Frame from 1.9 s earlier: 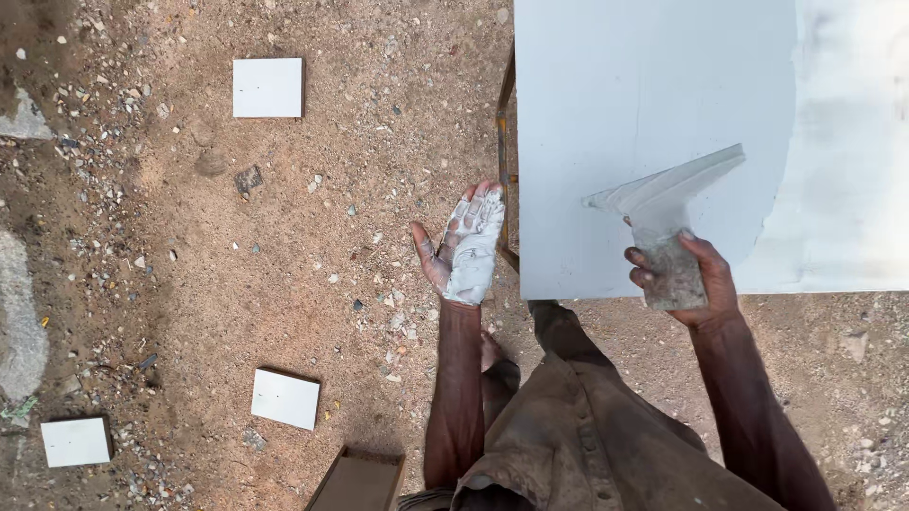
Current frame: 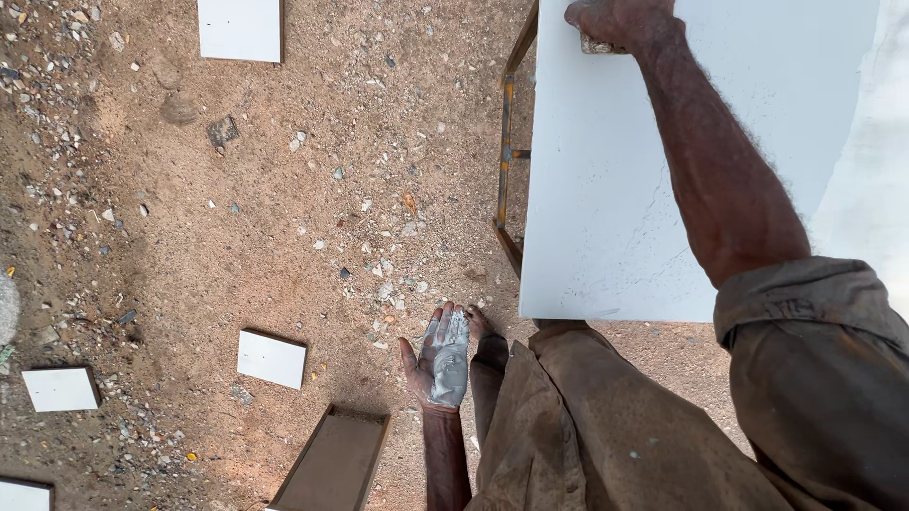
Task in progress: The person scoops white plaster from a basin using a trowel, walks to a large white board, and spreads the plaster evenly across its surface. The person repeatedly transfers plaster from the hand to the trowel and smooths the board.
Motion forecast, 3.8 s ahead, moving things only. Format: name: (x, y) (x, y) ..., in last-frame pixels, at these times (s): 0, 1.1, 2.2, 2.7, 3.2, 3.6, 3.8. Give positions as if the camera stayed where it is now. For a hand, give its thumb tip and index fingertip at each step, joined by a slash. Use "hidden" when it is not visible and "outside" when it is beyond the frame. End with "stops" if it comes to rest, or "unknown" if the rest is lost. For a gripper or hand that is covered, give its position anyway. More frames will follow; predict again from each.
plaster-coated T-shaped trowel: hidden (634, 417) (567, 276) outside (584, 231) (559, 341) (566, 351)
left hand: (396, 338)/(440, 307) (489, 306)/(555, 296) (371, 289)/(438, 229) (349, 326)/(402, 270) (381, 354)/(426, 305) (375, 361)/(420, 321) (385, 366)/(443, 336)

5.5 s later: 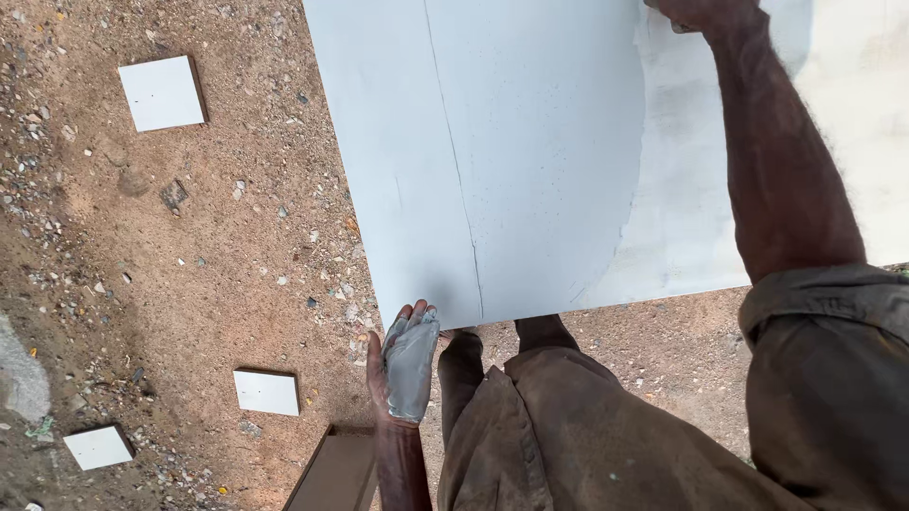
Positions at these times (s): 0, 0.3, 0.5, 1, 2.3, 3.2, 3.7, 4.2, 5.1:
plaster-coated T-shaped trowel: hidden hidden hidden (667, 44) (544, 379) outside (734, 5) (724, 13) (565, 306)
left hand: (369, 332)/(409, 306) (385, 326)/(425, 299) (389, 323)/(428, 297) (407, 319)/(448, 291) (444, 342)/(498, 301) (457, 298)/(480, 274) (489, 306)/(511, 284) (485, 299)/(509, 274) (426, 350)/(452, 323)

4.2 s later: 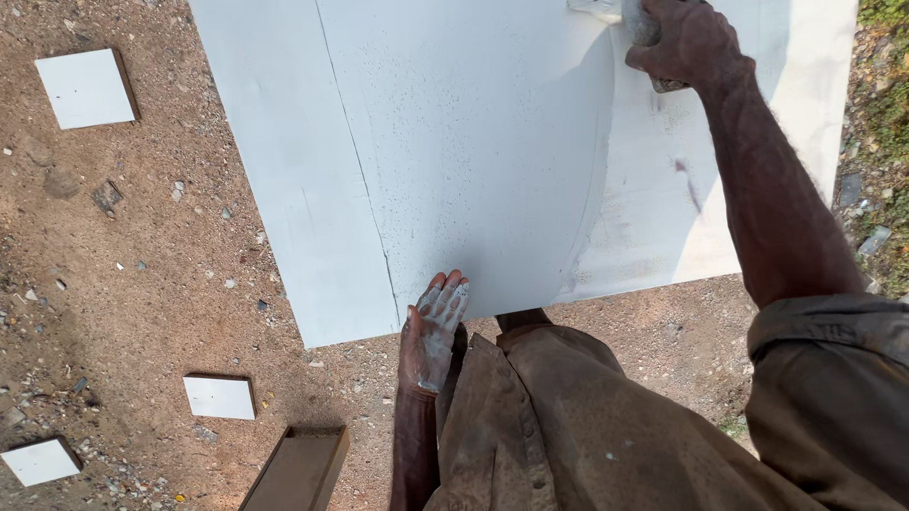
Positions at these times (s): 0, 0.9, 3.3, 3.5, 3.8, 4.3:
plaster-coated T-shaped trowel: (638, 23) (502, 307) hidden (370, 142) (442, 306) (441, 448)
left hand: (412, 306)/(441, 278) (359, 357)/(391, 327) (285, 392)/(335, 354) (271, 389)/(324, 350) (266, 405)/(318, 369) (322, 349)/(383, 331)
right hand: (620, 56)/outside (478, 339)/(513, 304) unknown

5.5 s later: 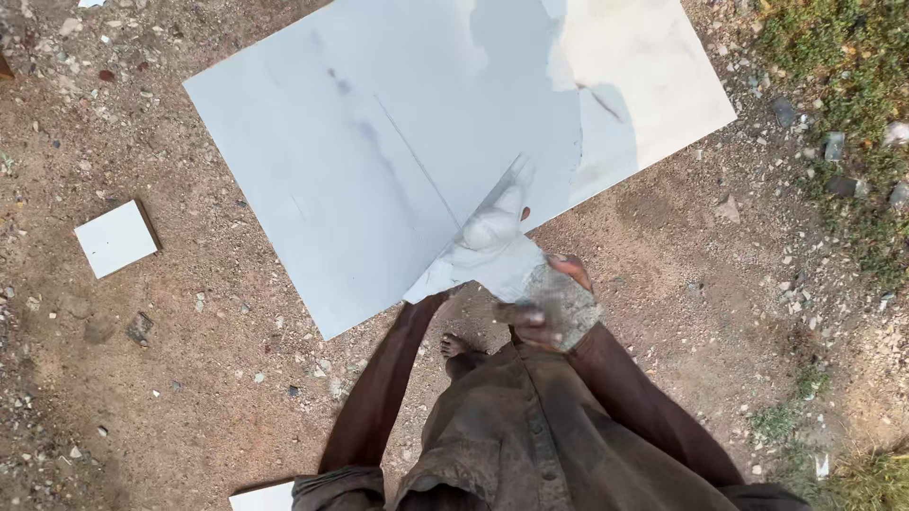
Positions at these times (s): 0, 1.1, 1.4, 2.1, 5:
plaster-coated T-shaped trowel: (514, 267) (557, 31) outside (592, 172) (387, 98)
left hand: (437, 215)/(495, 198) (452, 276)/(471, 260) (446, 276)/(464, 257) (433, 307)/(458, 282) (384, 373)/(408, 332)

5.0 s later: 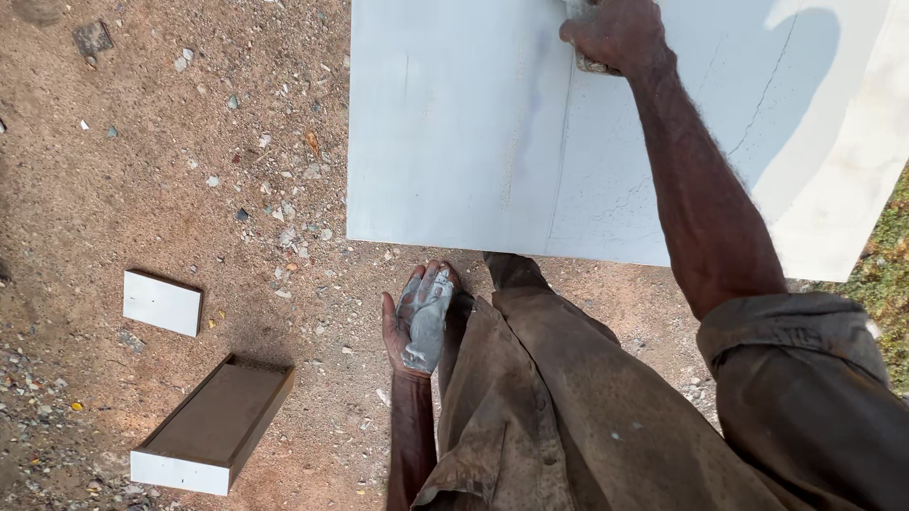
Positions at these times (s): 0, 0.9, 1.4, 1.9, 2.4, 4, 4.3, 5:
plaster-coated T-shaped trowel: (579, 14) (630, 338) (534, 289) (570, 335) (637, 323) hidden (850, 81) (648, 266)
left hand: (381, 295)/(422, 267) (482, 248)/(553, 244) (369, 246)/(443, 199) (560, 222)/(619, 191) (576, 141)/(677, 172) (541, 245)/(555, 233) (562, 239)/(574, 224) (512, 284)/(535, 270)
right hand: (555, 50)/(583, 20) (664, 391)/(616, 329) (535, 339)/(533, 283) (601, 330)/(542, 320) (683, 310)/(623, 309) unknown

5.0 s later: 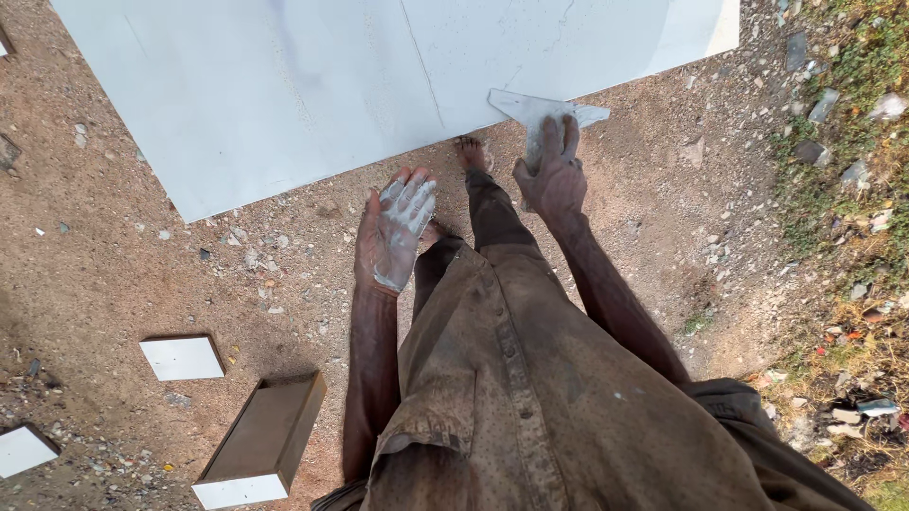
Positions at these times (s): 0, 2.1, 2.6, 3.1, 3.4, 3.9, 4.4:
plaster-coated T-shaped trowel: (544, 124) hidden outside (517, 176) (531, 189) (420, 203) (552, 107)
left hand: (369, 195)/(405, 175) (321, 223)/(362, 181) (297, 211)/(344, 165) (334, 200)/(373, 172) (381, 144)/(449, 116) (223, 201)/(271, 119) (303, 99)/(381, 39)

